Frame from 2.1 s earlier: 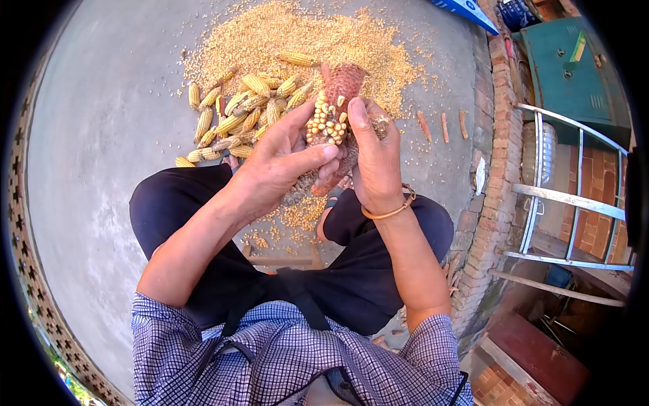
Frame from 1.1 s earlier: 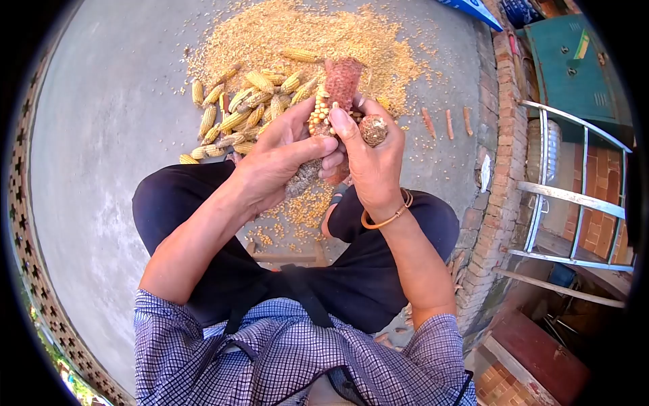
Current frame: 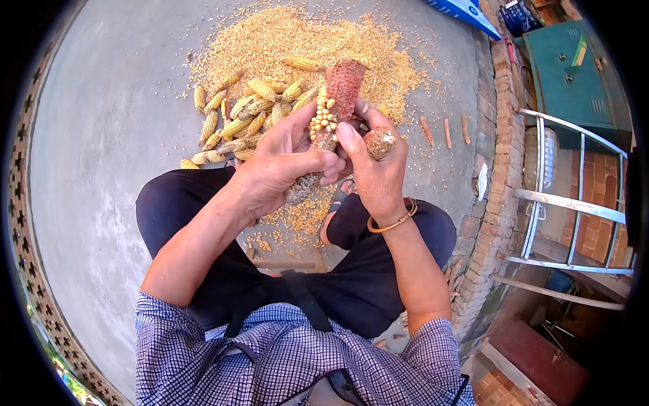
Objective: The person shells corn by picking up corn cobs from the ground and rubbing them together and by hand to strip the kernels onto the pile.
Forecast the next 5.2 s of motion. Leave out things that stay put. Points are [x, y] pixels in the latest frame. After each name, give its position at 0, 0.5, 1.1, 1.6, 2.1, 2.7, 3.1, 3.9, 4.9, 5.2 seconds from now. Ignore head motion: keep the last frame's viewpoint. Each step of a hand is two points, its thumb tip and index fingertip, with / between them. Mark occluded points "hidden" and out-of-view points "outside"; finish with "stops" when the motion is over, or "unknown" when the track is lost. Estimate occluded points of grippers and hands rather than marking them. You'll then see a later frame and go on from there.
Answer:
bare red corn cob: [374, 147] [378, 147] [377, 149] [364, 157] [361, 163] stops
left hand: [346, 157]/[350, 114] [340, 158]/[347, 110] [339, 144]/[335, 97] [331, 152]/[331, 96] [326, 155]/[329, 96] [320, 154]/[330, 95] [320, 154]/[332, 96] [319, 155]/[334, 99] [328, 153]/[334, 97] [327, 150]/[333, 94]
right hand: [334, 129]/[347, 103] [336, 133]/[347, 99] [343, 128]/[347, 97] [335, 132]/[336, 117] [342, 123]/[339, 105] [356, 119]/[343, 108] [356, 119]/[344, 107] [364, 113]/[348, 107] [346, 121]/[344, 106] [343, 122]/[340, 105]

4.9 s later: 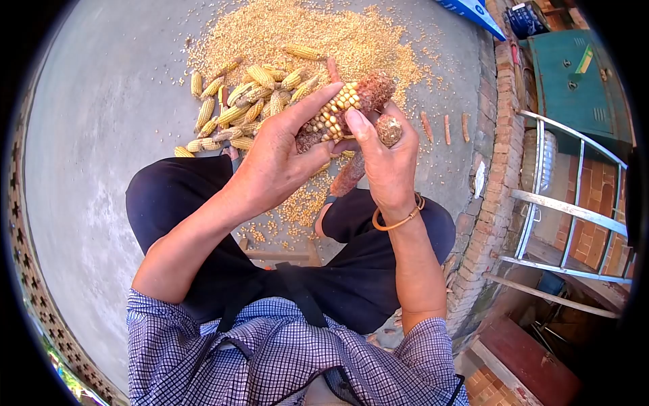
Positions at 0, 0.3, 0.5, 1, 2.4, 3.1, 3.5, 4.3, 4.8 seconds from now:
partly shelled corn cob: [341, 110] [340, 105] [341, 107] [346, 106] [338, 116] [336, 119] [341, 126] [333, 132] [341, 131]
bare red corn cob: [363, 160] [367, 159] [361, 155] [371, 149] [382, 147] [380, 147] [389, 147] [387, 143] [410, 134]
left hand: [332, 144]/[341, 85] [332, 141]/[340, 82] [325, 140]/[339, 84] [325, 142]/[342, 85] [329, 143]/[331, 97] [329, 144]/[329, 102] [327, 153]/[332, 106] [327, 154]/[323, 113] [336, 157]/[326, 117]
right hand: [353, 111]/[351, 96] [352, 112]/[348, 94] [335, 122]/[343, 105] [343, 121]/[352, 101] [346, 124]/[372, 80] [345, 126]/[367, 86] [355, 120]/[372, 86] [343, 122]/[360, 103] [369, 106]/[381, 102]

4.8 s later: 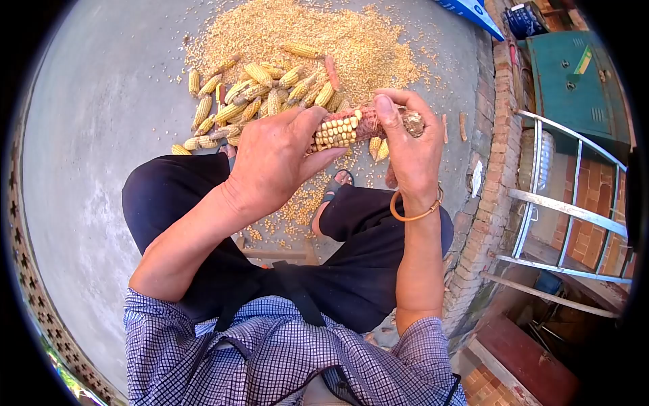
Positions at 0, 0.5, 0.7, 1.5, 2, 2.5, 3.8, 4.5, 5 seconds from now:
partly shelled corn cob: [340, 129] [335, 139] [334, 143] [337, 155] [339, 158] [343, 163] [341, 169] [344, 169] [339, 174]
bare red corn cob: [409, 132] [394, 146] [390, 148] [392, 149] [397, 146] [390, 147] [386, 155] [398, 148] [384, 159]
left hand: [334, 155]/[325, 114] [326, 161]/[322, 124] [324, 164]/[321, 129] [334, 177]/[330, 144] [337, 181]/[329, 148] [338, 188]/[331, 154] [342, 189]/[339, 155] [338, 191]/[338, 158] [337, 194]/[337, 161]
right hand: [368, 104]/[379, 100] [350, 148]/[362, 115] [352, 149]/[358, 126] [353, 161]/[360, 137] [354, 154]/[361, 133] [350, 153]/[355, 134] [351, 163]/[355, 146] [357, 156]/[358, 139] [347, 166]/[350, 148]

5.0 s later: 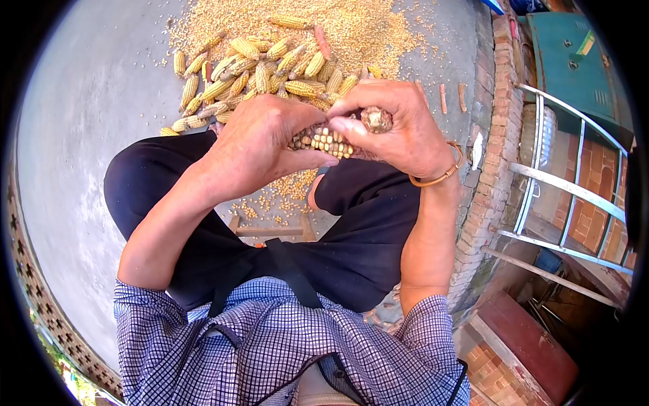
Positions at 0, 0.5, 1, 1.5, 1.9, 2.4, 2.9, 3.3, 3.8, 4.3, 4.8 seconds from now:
partly shelled corn cob: [326, 139] [323, 135] [324, 136] [320, 133] [335, 128] [330, 104] [343, 99] [344, 98] [359, 85] [362, 74] [364, 67]
bare red corn cob: [375, 121] [377, 117] [370, 111] [371, 115] [397, 101] [397, 101] [418, 108] [404, 123] [411, 124] [415, 115] [419, 109]
left hand: [324, 162]/[323, 125] [322, 158]/[323, 121] [318, 160]/[317, 122] [320, 160]/[321, 120] [326, 154]/[324, 115] [321, 134]/[312, 105] [324, 156]/[336, 99] [331, 160]/[344, 106] [328, 151]/[344, 92] [326, 125]/[336, 65] [322, 103]/[331, 60]
right hand: [333, 130]/[336, 110] [331, 130]/[335, 111] [335, 122]/[335, 112] [329, 133]/[330, 111] [355, 104]/[353, 90] [346, 110]/[360, 78] [387, 58]/[387, 60] [394, 53]/[379, 62] [427, 45]/[404, 55] [438, 45]/[416, 43] [442, 47]/[424, 39]

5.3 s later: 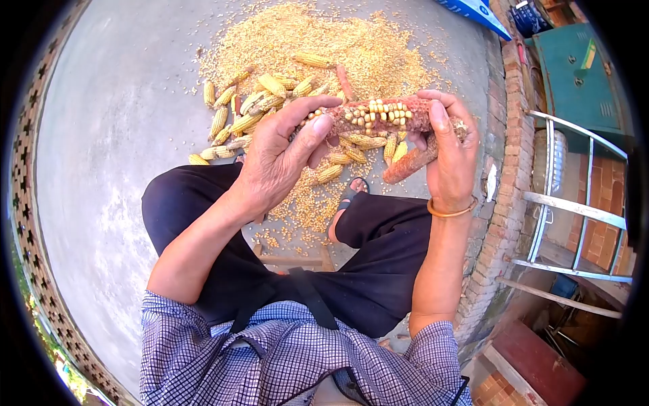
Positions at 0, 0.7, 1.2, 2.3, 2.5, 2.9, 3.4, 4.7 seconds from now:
partly shelled corn cob: [370, 116] [370, 122] [365, 131] [365, 133] [366, 129] [370, 123] stops
left hand: [324, 117]/[340, 104] [311, 105]/[323, 113] [318, 109]/[335, 119] [315, 101]/[325, 127] [309, 97]/[328, 121] [320, 113]/[341, 120] [318, 103]/[336, 122] [305, 99]/[336, 115]
right hand: [433, 103]/[422, 96] [420, 114]/[419, 110] [440, 117]/[436, 107] [424, 121]/[427, 113] [442, 117]/[439, 108] [447, 113]/[442, 106] [440, 113]/[437, 108] [433, 117]/[438, 100]

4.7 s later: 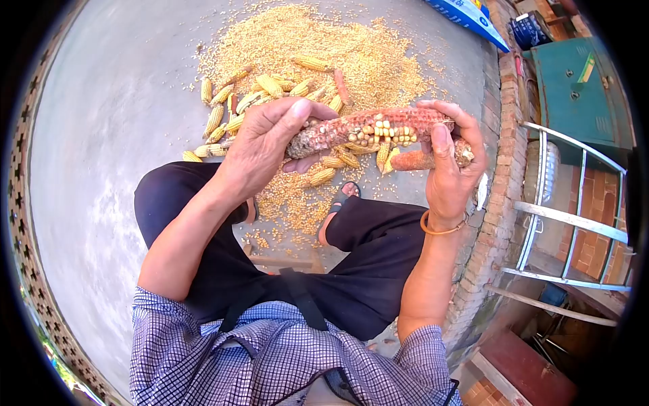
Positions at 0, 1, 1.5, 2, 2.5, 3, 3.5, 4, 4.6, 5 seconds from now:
bare red corn cob: [428, 158] [424, 170] [422, 173] [424, 176] [425, 176] [421, 171] [418, 171] [426, 162] stops
left hand: [307, 100]/[335, 117] [328, 126]/[346, 148] [331, 130]/[343, 135] [329, 125]/[343, 144] [326, 121]/[338, 140] [345, 149]/[333, 123] [343, 154]/[328, 128] [336, 158]/[324, 128] [340, 156]/[328, 131] [339, 160]/[330, 130]
right hand: [430, 124]/[435, 107] [431, 116]/[425, 115] [435, 112]/[416, 110] [435, 115]/[421, 122] [434, 110]/[421, 124] [416, 121]/[416, 119] [398, 139]/[409, 114] [392, 145]/[407, 116] stops

